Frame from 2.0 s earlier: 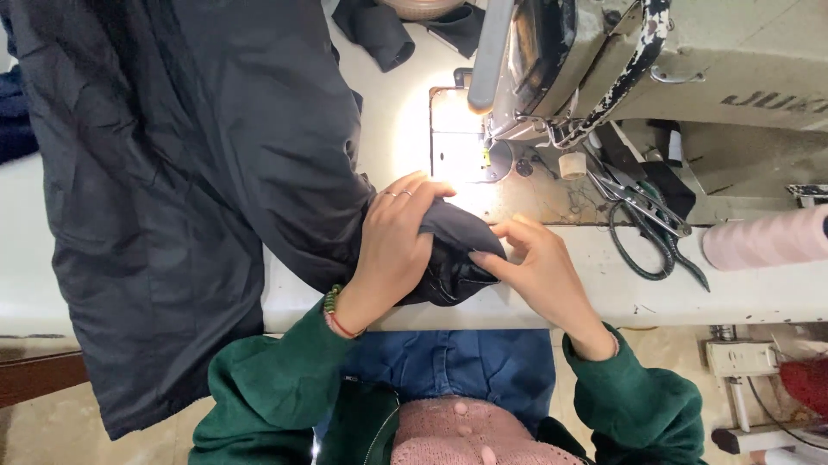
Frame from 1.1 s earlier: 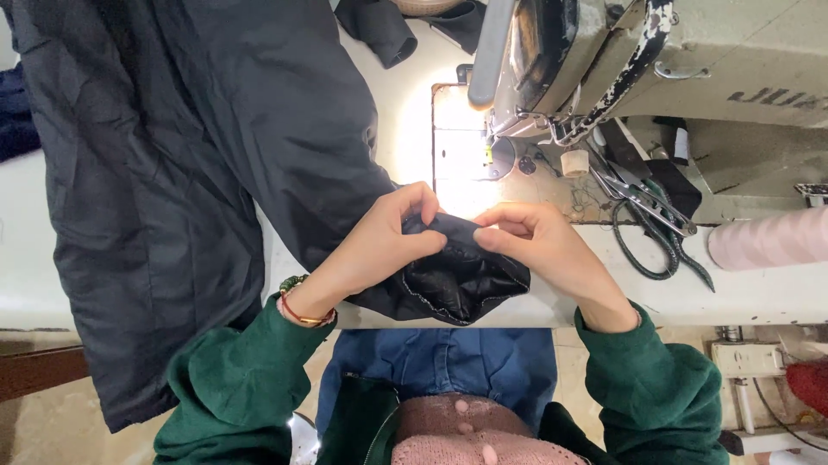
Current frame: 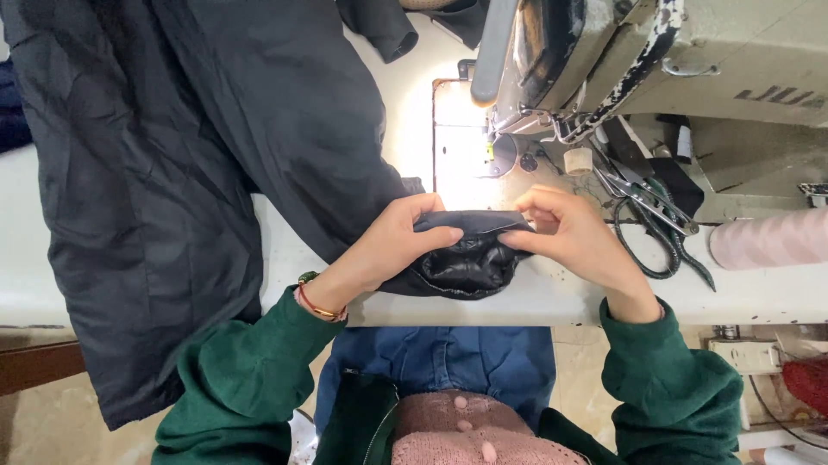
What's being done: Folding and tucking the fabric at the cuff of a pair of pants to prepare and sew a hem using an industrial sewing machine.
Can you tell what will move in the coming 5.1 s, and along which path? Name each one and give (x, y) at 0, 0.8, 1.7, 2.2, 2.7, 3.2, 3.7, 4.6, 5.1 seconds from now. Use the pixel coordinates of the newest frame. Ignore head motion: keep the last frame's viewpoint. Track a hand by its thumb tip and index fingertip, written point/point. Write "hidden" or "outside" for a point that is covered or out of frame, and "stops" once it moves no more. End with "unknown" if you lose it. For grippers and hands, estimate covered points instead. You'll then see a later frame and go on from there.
hand sewing needle with white thread: hidden hidden (527, 259) (537, 275) (479, 255) (479, 243) stops
left hand: (460, 233)/(446, 236) (450, 227)/(465, 233) (459, 251)/(442, 246) (460, 262)/(461, 245) (470, 236)/(465, 236) (454, 243)/(458, 240) (450, 241)/(456, 238) (447, 241)/(460, 234) (468, 251)/(475, 243)
right hand: (504, 239)/(507, 221) (487, 246)/(493, 246) (550, 257)/(528, 256) (544, 278)/(542, 274) (496, 262)/(500, 272) (496, 248)/(503, 253) (495, 250)/(502, 253) (486, 245)/(490, 250) (475, 248)/(484, 226)

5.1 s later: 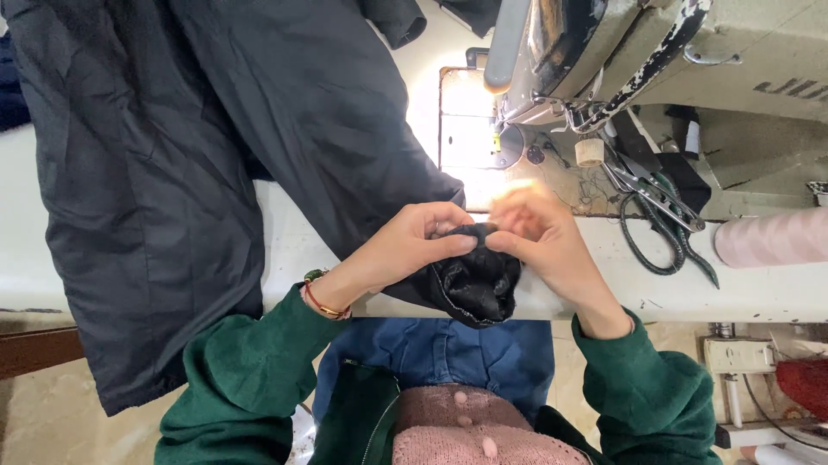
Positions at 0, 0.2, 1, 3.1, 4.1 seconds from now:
hand sewing needle with white thread: (484, 239) (488, 232) (500, 246) hidden hidden
left hand: (474, 242)/(481, 235) (480, 238)/(481, 233) (485, 245)/(476, 238) (416, 279)/(413, 272) (446, 309)/(435, 263)
right hand: (480, 240)/(490, 218) (487, 237)/(492, 221) (501, 239)/(499, 238) (688, 277)/(679, 278) (514, 285)/(505, 280)

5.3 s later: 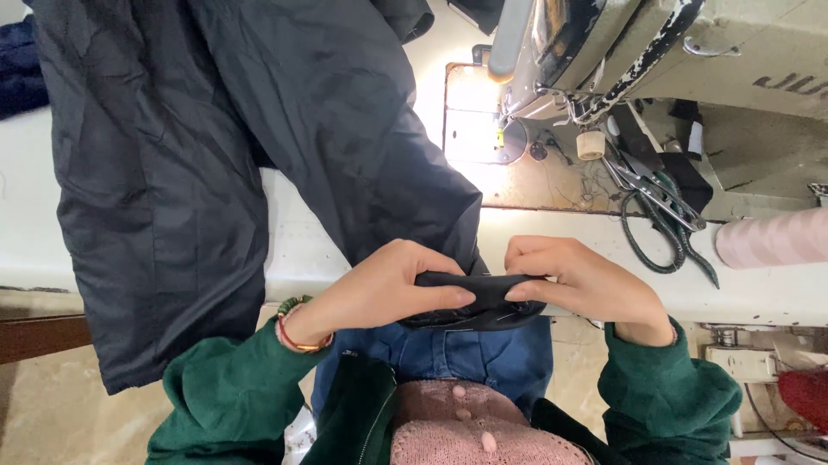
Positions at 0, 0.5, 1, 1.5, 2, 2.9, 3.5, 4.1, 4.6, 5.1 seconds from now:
hand sewing needle with white thread: hidden hidden (572, 266) (504, 307) (505, 289) (499, 275) (505, 277) (497, 264) hidden hidden
left hand: (467, 292)/(473, 295) (478, 290)/(473, 282) (475, 271)/(468, 284) (488, 272)/(486, 276) (485, 294)/(483, 294) (471, 294)/(465, 291) (485, 283)/(494, 286) (495, 266)/(501, 268) (489, 263)/(506, 263) (483, 263)/(501, 267)
right hand: (512, 283)/(487, 281) (513, 266)/(489, 264) (578, 267)/(582, 258) (515, 298)/(520, 307) (513, 283)/(530, 293) (508, 278)/(526, 291) (502, 281)/(520, 282) (508, 272)/(500, 265) (750, 303)/(698, 312) unknown

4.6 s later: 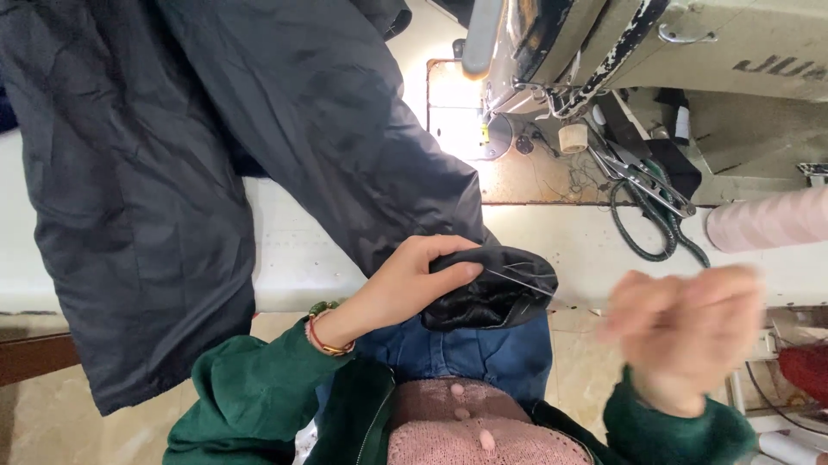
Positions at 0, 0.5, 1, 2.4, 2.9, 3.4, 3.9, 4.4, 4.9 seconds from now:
hand sewing needle with white thread: hidden hidden hidden hidden hidden hidden hidden (551, 290) (518, 277)
left hand: (478, 264)/(495, 262) (473, 264)/(491, 267) (492, 287)/(503, 275) (482, 288)/(479, 286) (486, 270)/(495, 253) (490, 273)/(484, 280) (490, 271)/(479, 280) (492, 274)/(484, 282) (488, 279)/(486, 278)

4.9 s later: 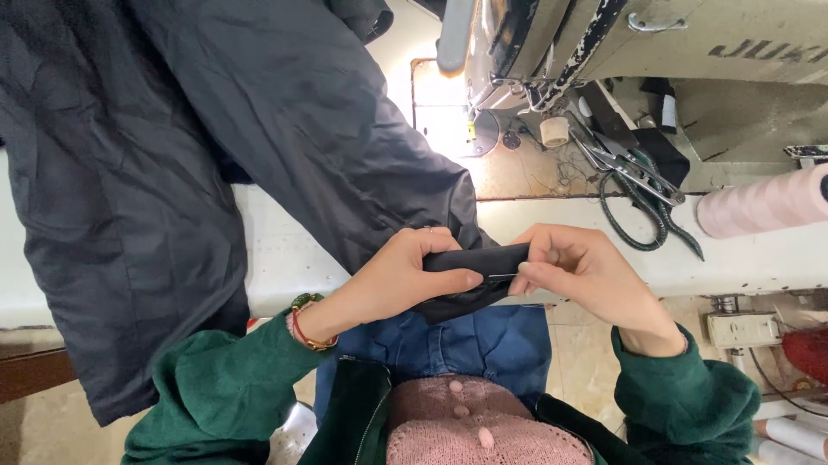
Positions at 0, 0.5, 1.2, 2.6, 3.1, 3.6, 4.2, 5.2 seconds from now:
left hand: (473, 279)/(472, 278) (472, 278)/(470, 284) (478, 274)/(485, 274) (469, 264)/(489, 260) (468, 266)/(483, 264) (499, 289)/(486, 263) (475, 290)/(472, 285) (470, 287)/(469, 281)
right hand: (518, 266)/(533, 283) (510, 269)/(530, 285) (496, 258)/(503, 272) unknown

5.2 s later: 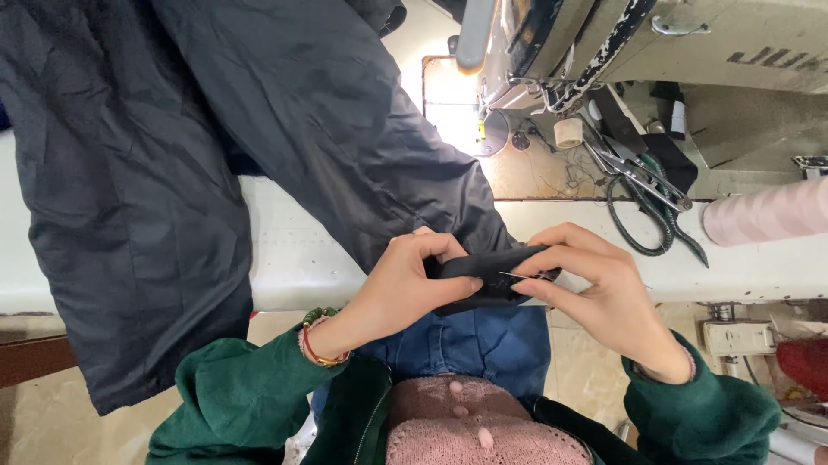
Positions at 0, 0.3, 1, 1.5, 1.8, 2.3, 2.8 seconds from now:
left hand: (476, 283)/(475, 277) (478, 283)/(476, 276) (490, 270)/(491, 256) (486, 263)/(483, 259) (482, 263)/(470, 273) (484, 274)/(486, 269) (463, 280)/(460, 267)
right hand: (518, 280)/(520, 276) (531, 278)/(534, 285) (541, 259)/(538, 264) (547, 281)/(546, 287) (525, 288)/(531, 294) (514, 258)/(510, 266) (517, 256)/(513, 263)

